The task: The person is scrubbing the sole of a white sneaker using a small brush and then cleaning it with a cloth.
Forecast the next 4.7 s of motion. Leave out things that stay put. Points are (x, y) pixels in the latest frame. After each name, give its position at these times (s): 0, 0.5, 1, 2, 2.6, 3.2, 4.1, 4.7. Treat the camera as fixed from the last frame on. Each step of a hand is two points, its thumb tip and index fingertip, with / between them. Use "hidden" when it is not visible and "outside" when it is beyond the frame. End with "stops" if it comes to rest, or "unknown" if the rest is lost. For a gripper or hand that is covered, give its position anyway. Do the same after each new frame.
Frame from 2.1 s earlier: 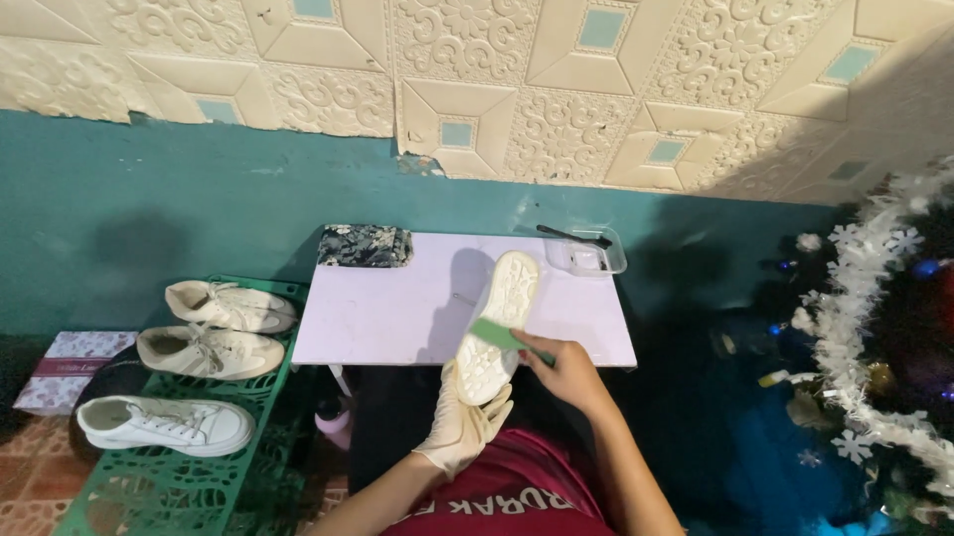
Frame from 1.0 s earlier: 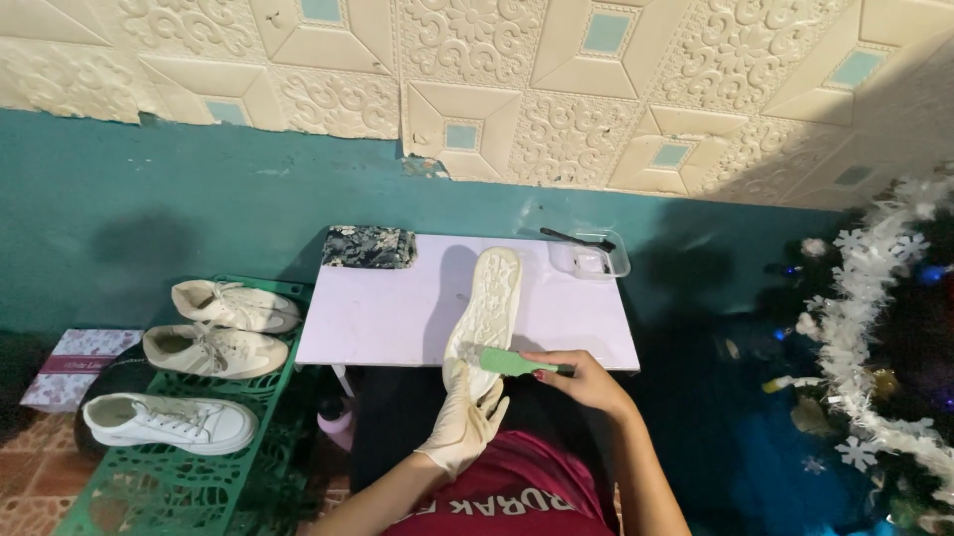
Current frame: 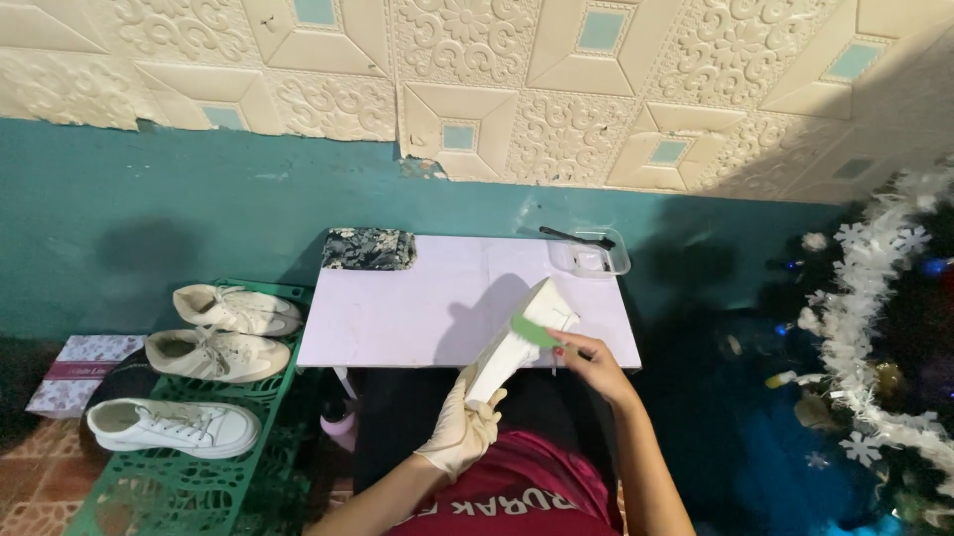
green scrub brush: (543, 337) (539, 328) (543, 323) (556, 326) (565, 322) (543, 336) (504, 388) (498, 397)
left hand: (465, 372)/(499, 388) (463, 366)/(494, 370) (461, 366)/(490, 379) (470, 365)/(482, 375) (471, 367)/(485, 376) (470, 365)/(489, 381) (460, 368)/(485, 368) (459, 368)/(477, 364)
right hand: (558, 352)/(547, 329) (556, 346)/(547, 324) (559, 343)/(553, 319) (571, 342)/(568, 325) (578, 343)/(574, 324) (557, 353)/(553, 333) (519, 398)/(516, 401) (515, 405)/(516, 410)

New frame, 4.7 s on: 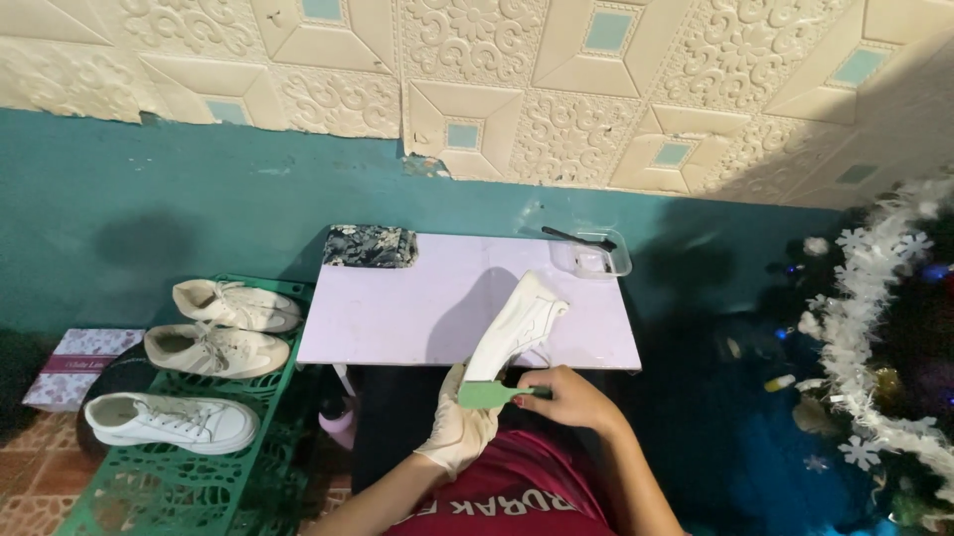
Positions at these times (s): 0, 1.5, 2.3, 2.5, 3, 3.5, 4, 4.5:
green scrub brush: (498, 393) (532, 334) (529, 341) (552, 316) (536, 335) (524, 351) (509, 367) (512, 354)
right hand: (515, 401)/(516, 407) (545, 345)/(551, 367) (542, 357)/(532, 354) (561, 337)/(569, 333) (550, 350)/(545, 348) (537, 368)/(526, 357) (522, 381)/(514, 369) (525, 370)/(520, 356)

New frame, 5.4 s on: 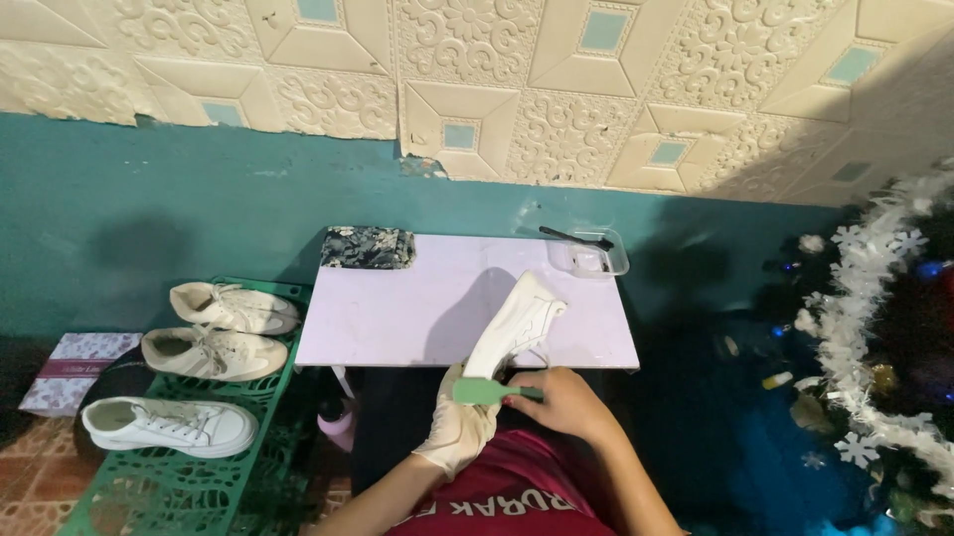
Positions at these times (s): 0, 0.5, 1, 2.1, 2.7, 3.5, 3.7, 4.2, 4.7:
white sneaker: (511, 331) (510, 332) (509, 332) (511, 332) (514, 331) (483, 327) stops
green scrub brush: (492, 392) (505, 353) (509, 341) (496, 375) (513, 370) (502, 375) (501, 390) (491, 402) (500, 379)
left hand: (458, 363)/(480, 362) (455, 366)/(485, 371) (455, 365)/(487, 376) (458, 365)/(479, 369) (473, 366)/(475, 360) (432, 369)/(494, 366) (446, 362)/(482, 355) (436, 366)/(481, 357) (466, 375)/(484, 367)
right hand: (507, 402)/(504, 402) (518, 368)/(515, 350) (522, 357)/(524, 343) (508, 386)/(503, 381) (525, 384)/(517, 382) (514, 387)/(510, 389) (514, 399)/(513, 404) (505, 412)/(504, 413) (510, 387)/(511, 392)

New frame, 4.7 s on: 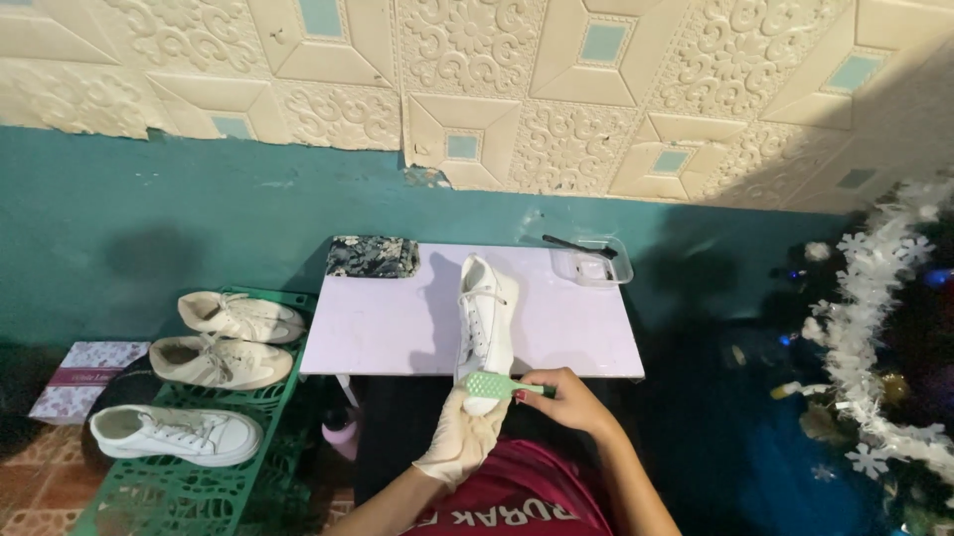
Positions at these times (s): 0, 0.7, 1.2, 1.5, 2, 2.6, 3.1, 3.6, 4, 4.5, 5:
white sneaker: (486, 328) (520, 347) (512, 349) (501, 343) stops
green scrub brush: (504, 387) (563, 319) (548, 345) (521, 366) (523, 362) (526, 355) (517, 361) (519, 356) (592, 306) (606, 264) (617, 261)
left hand: (470, 383)/(488, 376) (477, 371)/(505, 377) (486, 388)/(487, 377) (485, 388)/(480, 377) (487, 385)/(487, 378) (488, 388)/(488, 379) (488, 388)/(487, 379) (489, 387)/(482, 375) (466, 383)/(431, 353) (529, 325)/(506, 308) (418, 284)/(422, 250)
right hand: (514, 396)/(515, 401) (572, 335)/(579, 360) (560, 362)/(564, 378) (532, 380)/(531, 387) (535, 380)/(521, 351) (541, 371)/(529, 344) (532, 377)/(519, 349) (533, 370)/(521, 345) (595, 322)/(594, 303) (611, 281)/(618, 274) (564, 313)/(559, 311)

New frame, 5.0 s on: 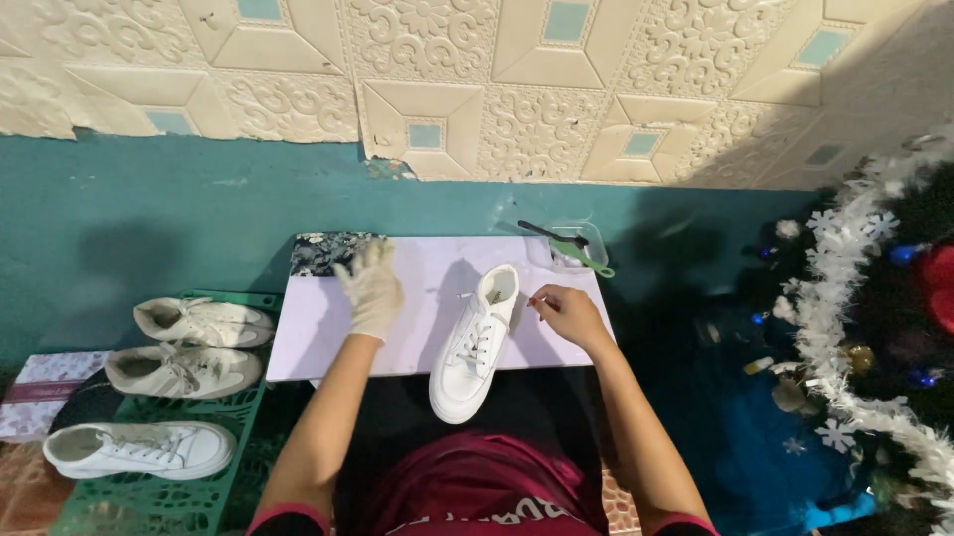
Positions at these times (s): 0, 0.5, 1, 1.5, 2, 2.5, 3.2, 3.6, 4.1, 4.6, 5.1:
white sneaker: (475, 342) (475, 342) (480, 339) (470, 343) (470, 367) (476, 362) (472, 363) (472, 361) (510, 321) (493, 325) (472, 329)
dark floral cloth: (337, 253) (474, 255) (594, 284) (586, 296) (510, 340) (487, 369) (523, 302) (517, 306) (579, 263) (491, 315) (491, 290)
left hand: (387, 281)/(389, 245) (466, 251)/(453, 229) (467, 426)/(493, 367) (465, 384)/(437, 347) (480, 393)/(445, 364) (471, 412)/(450, 356) (443, 412)/(438, 369) (446, 401)/(440, 361) (473, 374)/(471, 332) (505, 337)/(469, 281) (523, 352)/(427, 277)
right hand: (536, 305)/(531, 303) (496, 298)/(517, 245) (602, 277)/(615, 265) (584, 309)/(588, 285) (508, 372)/(517, 340) (478, 408)/(473, 374) (521, 316)/(525, 323) (516, 323)/(518, 311) (574, 271)/(578, 289) (444, 362)/(450, 299) (496, 291)/(503, 300)

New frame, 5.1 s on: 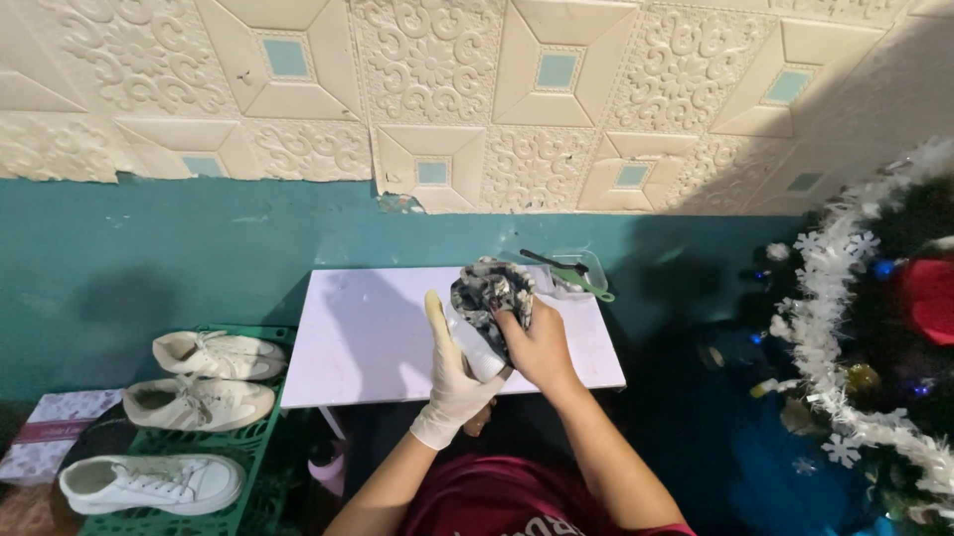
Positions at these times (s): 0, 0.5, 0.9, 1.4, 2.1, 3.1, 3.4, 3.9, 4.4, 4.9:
white sneaker: (477, 345) (447, 360) (420, 372) (430, 393) (411, 386) (449, 389) (453, 403) (458, 394) (464, 383) (473, 388)
dark floral cloth: (493, 302) (462, 319) (480, 338) (457, 351) (453, 370) (498, 335) (488, 352) (478, 339) (482, 322) (465, 338)
left hand: (526, 365)/(433, 296) (500, 378)/(421, 309) (458, 394)/(374, 340) (454, 407)/(387, 362) (448, 407)/(362, 360) (386, 372)/(412, 356) (456, 458)/(407, 363) (449, 415)/(440, 371) (470, 425)/(436, 368) (467, 424)/(456, 374)
right hand: (498, 308)/(505, 316) (468, 352)/(466, 336) (485, 339)/(480, 352) (464, 376)/(454, 356) (458, 408)/(456, 377) (491, 344)/(490, 324) (483, 366)/(476, 348) (477, 359)/(473, 340) (471, 338)/(467, 330) (462, 345)/(463, 349)

